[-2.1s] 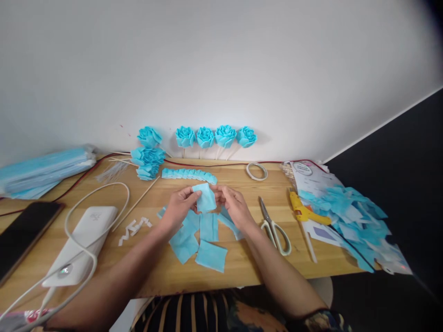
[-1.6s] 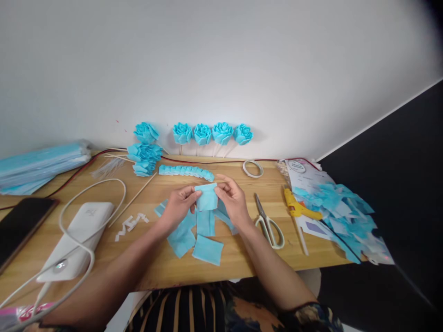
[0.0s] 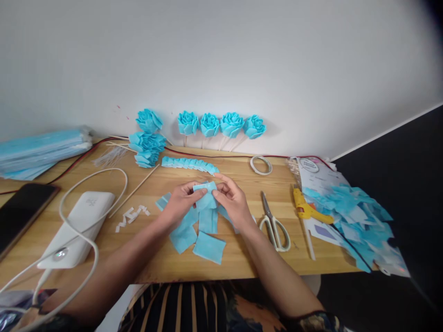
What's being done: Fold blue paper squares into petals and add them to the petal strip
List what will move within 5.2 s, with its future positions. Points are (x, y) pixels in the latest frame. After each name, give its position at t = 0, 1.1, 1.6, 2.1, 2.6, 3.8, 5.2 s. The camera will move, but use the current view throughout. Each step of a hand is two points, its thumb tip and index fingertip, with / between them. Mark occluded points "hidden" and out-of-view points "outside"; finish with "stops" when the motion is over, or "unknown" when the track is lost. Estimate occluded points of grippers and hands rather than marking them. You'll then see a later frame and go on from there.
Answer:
blue paper square: (206, 196) (203, 196) (205, 198) (206, 198) (209, 200) (209, 194) (207, 186)
left hand: (208, 189)/(204, 195) (207, 187)/(204, 194) (208, 191)/(209, 193) (210, 193)/(211, 194) (211, 192)/(210, 196) (207, 189)/(204, 193) (198, 181)/(196, 185)
right hand: (214, 191)/(214, 175) (216, 192)/(213, 195) (214, 191)/(212, 194) (218, 191)/(215, 195) (220, 187)/(219, 176) (216, 192)/(217, 173) (239, 188)/(236, 185)

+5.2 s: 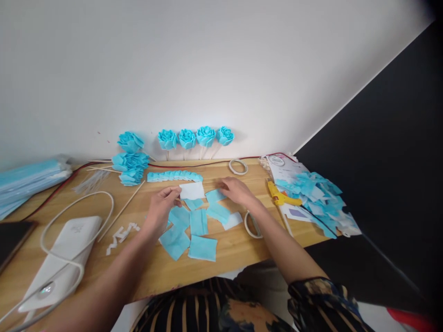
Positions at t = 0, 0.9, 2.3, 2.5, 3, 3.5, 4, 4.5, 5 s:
blue paper square: (192, 191) (186, 187) (184, 190) (187, 214) stops
blue paper square: (215, 196) (213, 175) (212, 175) (208, 178) (194, 188) (198, 191) (204, 194) (195, 193) (183, 184)
blue paper square: (218, 212) (204, 185) (205, 206) stops
left hand: (184, 188)/(182, 192) (178, 185)/(178, 190) (186, 190)/(183, 180) (187, 190)/(186, 179) (187, 188)/(183, 197) (187, 196)/(194, 194) (190, 195)/(194, 187) (190, 192)/(187, 194) (176, 184)/(174, 186)
right hand: (223, 190)/(219, 187) (221, 174)/(217, 171) (221, 174)/(219, 173) (217, 177)/(216, 176) (205, 189)/(203, 183) (216, 175)/(203, 175) (204, 192)/(200, 177) (202, 198)/(195, 181) (208, 195)/(205, 196)

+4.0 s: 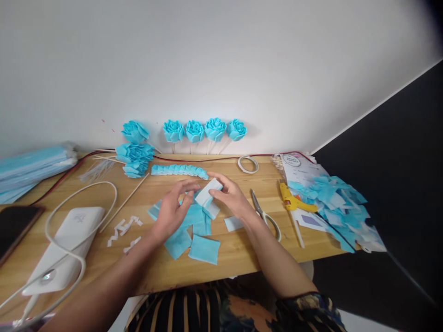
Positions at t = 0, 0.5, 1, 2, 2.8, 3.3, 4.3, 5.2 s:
blue paper square: (208, 193) (199, 191) (186, 181) (185, 182) (204, 194) (202, 195) (196, 191) (203, 198)
blue paper square: (213, 210) (213, 210) (213, 210) (216, 190) (231, 209) (204, 204) (196, 194) (204, 201)
left hand: (194, 193)/(199, 185) (193, 190)/(190, 192) (179, 181)/(177, 182) (180, 181)/(177, 182) (196, 191)/(195, 193) (199, 195)/(199, 198) (192, 188)/(189, 191) (200, 198)/(198, 184)
right hand: (209, 192)/(205, 174) (206, 197)/(200, 178) (213, 194)/(210, 194) (222, 186)/(219, 185) (229, 203)/(226, 197) (208, 200)/(206, 200) (212, 197)/(208, 176) (210, 193)/(202, 182)

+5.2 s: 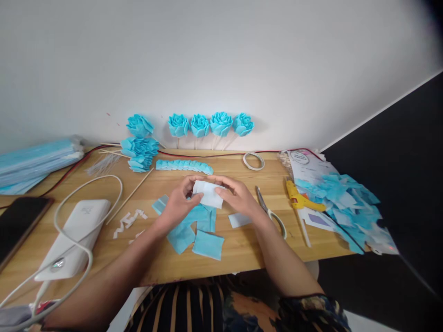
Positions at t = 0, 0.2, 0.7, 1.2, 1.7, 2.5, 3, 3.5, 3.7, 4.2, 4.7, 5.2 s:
blue paper square: (208, 194) (209, 197) (218, 185) (230, 182) hidden hidden hidden hidden (231, 184) stops
blue paper square: (209, 196) (210, 199) (218, 187) (230, 183) hidden hidden hidden hidden (231, 184) stops
blue paper square: (208, 202) (208, 202) (208, 202) (208, 202) (208, 202) (211, 193) (213, 184) (218, 182) (250, 161) (236, 179) (232, 179) (232, 179)
blue paper square: (239, 219) (239, 219) (239, 219) (239, 219) (239, 219) (239, 219) (239, 219) (239, 219) (239, 219) (239, 219) (239, 219) (223, 200)
left hand: (205, 194)/(203, 179) (204, 196)/(204, 177) (203, 192)/(200, 174) (198, 186)/(196, 175) (197, 186)/(197, 176) (209, 195)/(213, 176) (212, 184)/(207, 169) (211, 192)/(209, 179) (207, 191)/(207, 179) (205, 191)/(208, 182) (205, 192)/(210, 183) (213, 191)/(215, 185)
right hand: (215, 189)/(207, 177) (213, 191)/(206, 179) (225, 179)/(222, 181) (237, 178)/(235, 170) (219, 197)/(214, 191) (219, 186)/(213, 183) (218, 184)/(219, 187) (227, 174)/(228, 176) (249, 159)/(249, 160) (236, 176)/(233, 169) (246, 200)/(244, 202) (229, 200)/(231, 204)

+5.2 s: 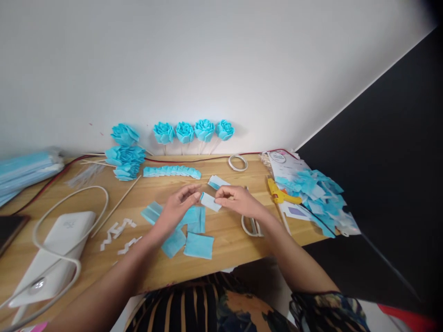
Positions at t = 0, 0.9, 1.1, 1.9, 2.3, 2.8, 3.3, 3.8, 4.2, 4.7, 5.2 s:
blue paper square: (210, 201) (191, 187) (198, 187) (197, 190) (212, 180) (219, 187) (215, 206) (216, 189) (216, 184) (216, 178) (216, 178)
blue paper square: (197, 221) (197, 221) (197, 221) (197, 221) (197, 221) (197, 221) (197, 221) (197, 221) (197, 221) (197, 221) (199, 192)
left hand: (200, 193)/(202, 187) (193, 187)/(188, 199) (194, 188)/(189, 199) (198, 193)/(193, 179) (194, 191)/(190, 178) (184, 194)/(187, 196) (183, 194)/(185, 194) (184, 194)/(186, 194) (184, 194)/(186, 195) (184, 194)/(188, 193) (190, 185)/(193, 176)
right hand: (215, 200)/(218, 203) (199, 195)/(198, 194) (206, 186)/(208, 190) (206, 188)/(203, 180) (217, 180)/(217, 167) (225, 177)/(223, 162) (222, 191)/(221, 193) (227, 189)/(226, 189) (225, 179)/(222, 171) (203, 208)/(203, 210) (206, 182)/(204, 177)

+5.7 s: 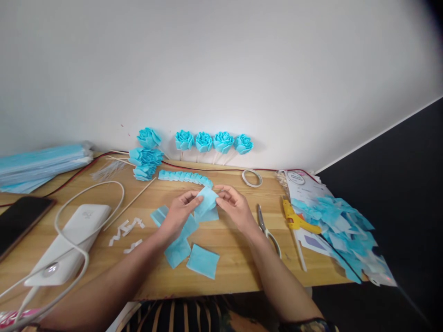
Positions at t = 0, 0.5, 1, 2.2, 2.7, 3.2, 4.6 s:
blue paper square: (206, 200) (206, 204) (206, 204) (212, 202) (242, 183) (231, 197) (235, 201)
left hand: (204, 197)/(205, 197) (210, 204)/(207, 207) (211, 205)/(209, 207) (208, 200)/(200, 215) (211, 205)/(207, 212) (208, 202)/(205, 209) (204, 210)/(209, 202)
right hand: (217, 198)/(216, 188) (215, 201)/(214, 202) (213, 202)/(211, 203) (218, 197)/(216, 201) (248, 181)/(244, 183) (237, 190)/(235, 191) (209, 209)/(207, 199)

